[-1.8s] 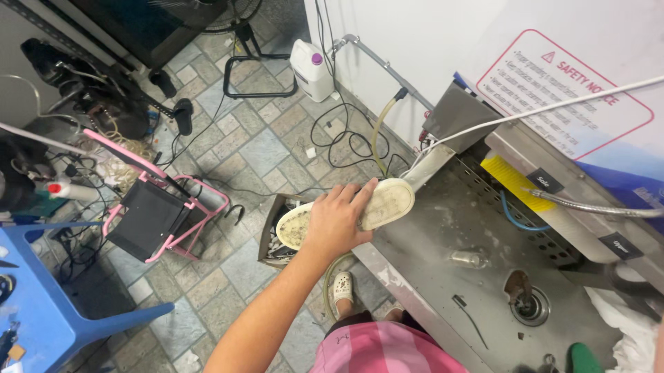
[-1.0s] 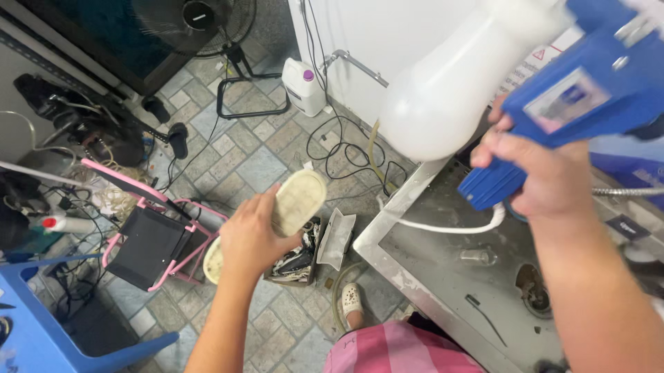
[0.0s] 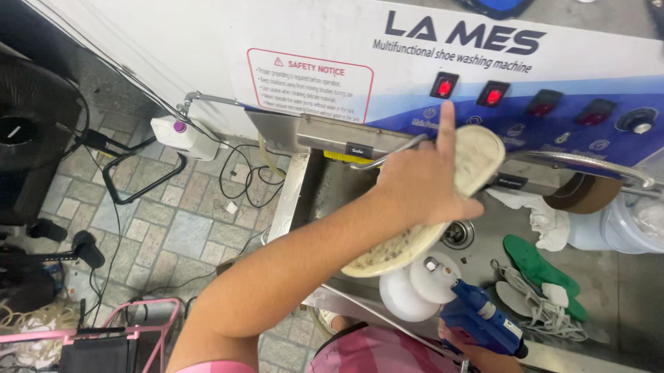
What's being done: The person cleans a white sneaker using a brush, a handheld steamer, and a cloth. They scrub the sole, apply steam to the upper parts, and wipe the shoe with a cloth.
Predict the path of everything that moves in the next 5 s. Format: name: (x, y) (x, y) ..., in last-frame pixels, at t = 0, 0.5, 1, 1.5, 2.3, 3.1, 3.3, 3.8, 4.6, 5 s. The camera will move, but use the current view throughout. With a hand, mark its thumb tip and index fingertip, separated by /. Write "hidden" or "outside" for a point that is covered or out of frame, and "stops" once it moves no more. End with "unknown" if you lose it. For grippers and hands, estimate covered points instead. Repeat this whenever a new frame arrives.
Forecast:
white-soled sneaker: (431, 207) (455, 189) (360, 258) (184, 274) (289, 244) (291, 240) stops
blue handheld steamer gun with white tank: (456, 303) (463, 300) (454, 298) (295, 347) (412, 289) (394, 290) (392, 288) (382, 289) (380, 285) (378, 285)
left hand: (477, 216)/(439, 102) (499, 175)/(428, 94) (390, 275)/(364, 219) (219, 275)/(179, 218) (302, 268)/(291, 212) (306, 263)/(287, 211) (304, 263)/(286, 211) (306, 260)/(275, 225) (305, 263)/(275, 220) (305, 263)/(274, 220)
right hand: (443, 327)/(447, 314) (451, 332)/(453, 318) (454, 337)/(459, 305) outside/(299, 335) (418, 330)/(423, 326) (406, 327)/(406, 315) (401, 325)/(402, 313) (395, 324)/(395, 311) (389, 320)/(388, 307) (389, 321)/(389, 311)

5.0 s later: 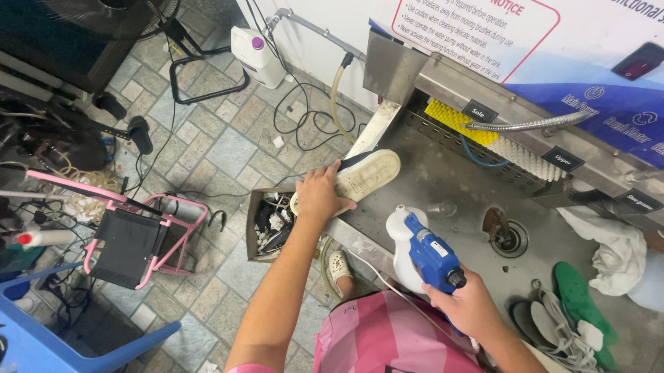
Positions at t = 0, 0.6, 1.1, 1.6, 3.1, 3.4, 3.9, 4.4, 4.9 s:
blue handheld steamer gun with white tank: (426, 252) (441, 248) (443, 247) (443, 248) (428, 242) (427, 240) (428, 238) (427, 235) (420, 240)
right hand: (428, 287)/(430, 278) (440, 283)/(445, 279) (442, 282)/(445, 277) (440, 282)/(442, 279) (426, 275)/(429, 272) (425, 272)/(427, 266) (426, 271)/(428, 267) (424, 268)/(425, 263) (418, 274)/(420, 272)

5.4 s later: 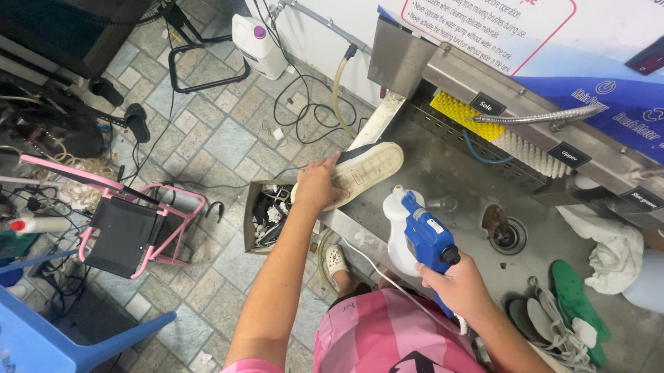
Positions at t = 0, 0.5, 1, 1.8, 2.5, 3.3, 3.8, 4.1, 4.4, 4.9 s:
white-soled sneaker: (349, 176) (349, 176) (349, 176) (349, 176) (349, 175) (343, 179) (331, 189) (330, 186) (326, 186) (324, 181)
blue handheld steamer gun with white tank: (422, 235) (423, 235) (422, 234) (420, 235) (424, 238) (455, 249) (451, 247) (449, 243) (450, 245) (433, 240)
left hand: (345, 201)/(337, 152) (345, 200)/(337, 153) (345, 200)/(337, 152) (345, 200)/(338, 153) (346, 200)/(337, 153) (330, 190)/(324, 181) (334, 203)/(307, 168) (320, 184)/(349, 163) (315, 189)/(334, 161) (319, 204)/(307, 162)
right hand: (420, 268)/(421, 264) (421, 268)/(423, 263) (419, 266)/(421, 260) (417, 265)/(421, 257) (423, 270)/(426, 264) (445, 280)/(449, 270) (448, 281)/(447, 276) (447, 280)/(448, 277) (447, 281)/(449, 280) (436, 274)/(437, 273)

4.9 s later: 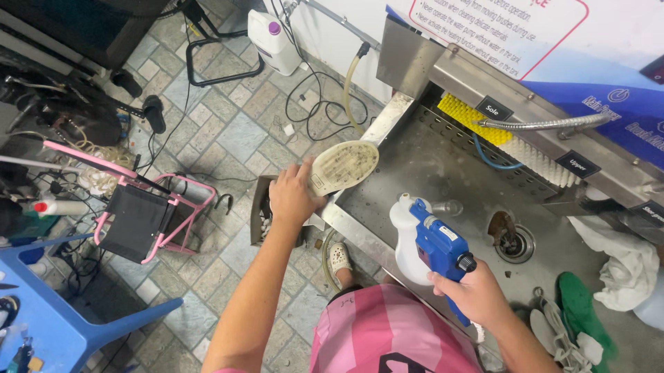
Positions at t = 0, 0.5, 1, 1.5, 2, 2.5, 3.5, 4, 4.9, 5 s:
blue handheld steamer gun with white tank: (433, 243) (427, 239) (412, 244) (409, 244) (443, 251) (437, 260) (431, 255) (415, 260) (423, 251) (430, 247)
right hand: (434, 278)/(435, 277) (426, 275)/(430, 273) (416, 280)/(418, 270) (411, 279)/(414, 267) (441, 288)/(443, 280) (441, 297)/(444, 294) (431, 291)/(432, 288) (419, 295)/(420, 292) (422, 285)/(424, 282) (427, 282)/(430, 277)

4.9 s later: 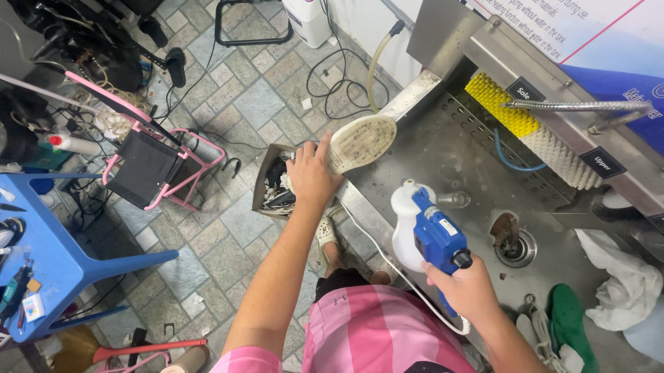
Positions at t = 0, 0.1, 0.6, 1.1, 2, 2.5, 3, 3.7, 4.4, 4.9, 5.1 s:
blue handheld steamer gun with white tank: (433, 233) (440, 230) (422, 235) (422, 233) (415, 231) (413, 230) (425, 224) (413, 224) stops
right hand: (426, 266)/(429, 263) (432, 263)/(435, 260) (421, 268)/(422, 266) (420, 266)/(422, 265) (415, 264)/(417, 257) (412, 265)/(415, 258) (417, 257)/(420, 254) (410, 259)/(411, 253) (409, 257)/(411, 248) (405, 258)/(408, 253) (404, 255)/(407, 254)

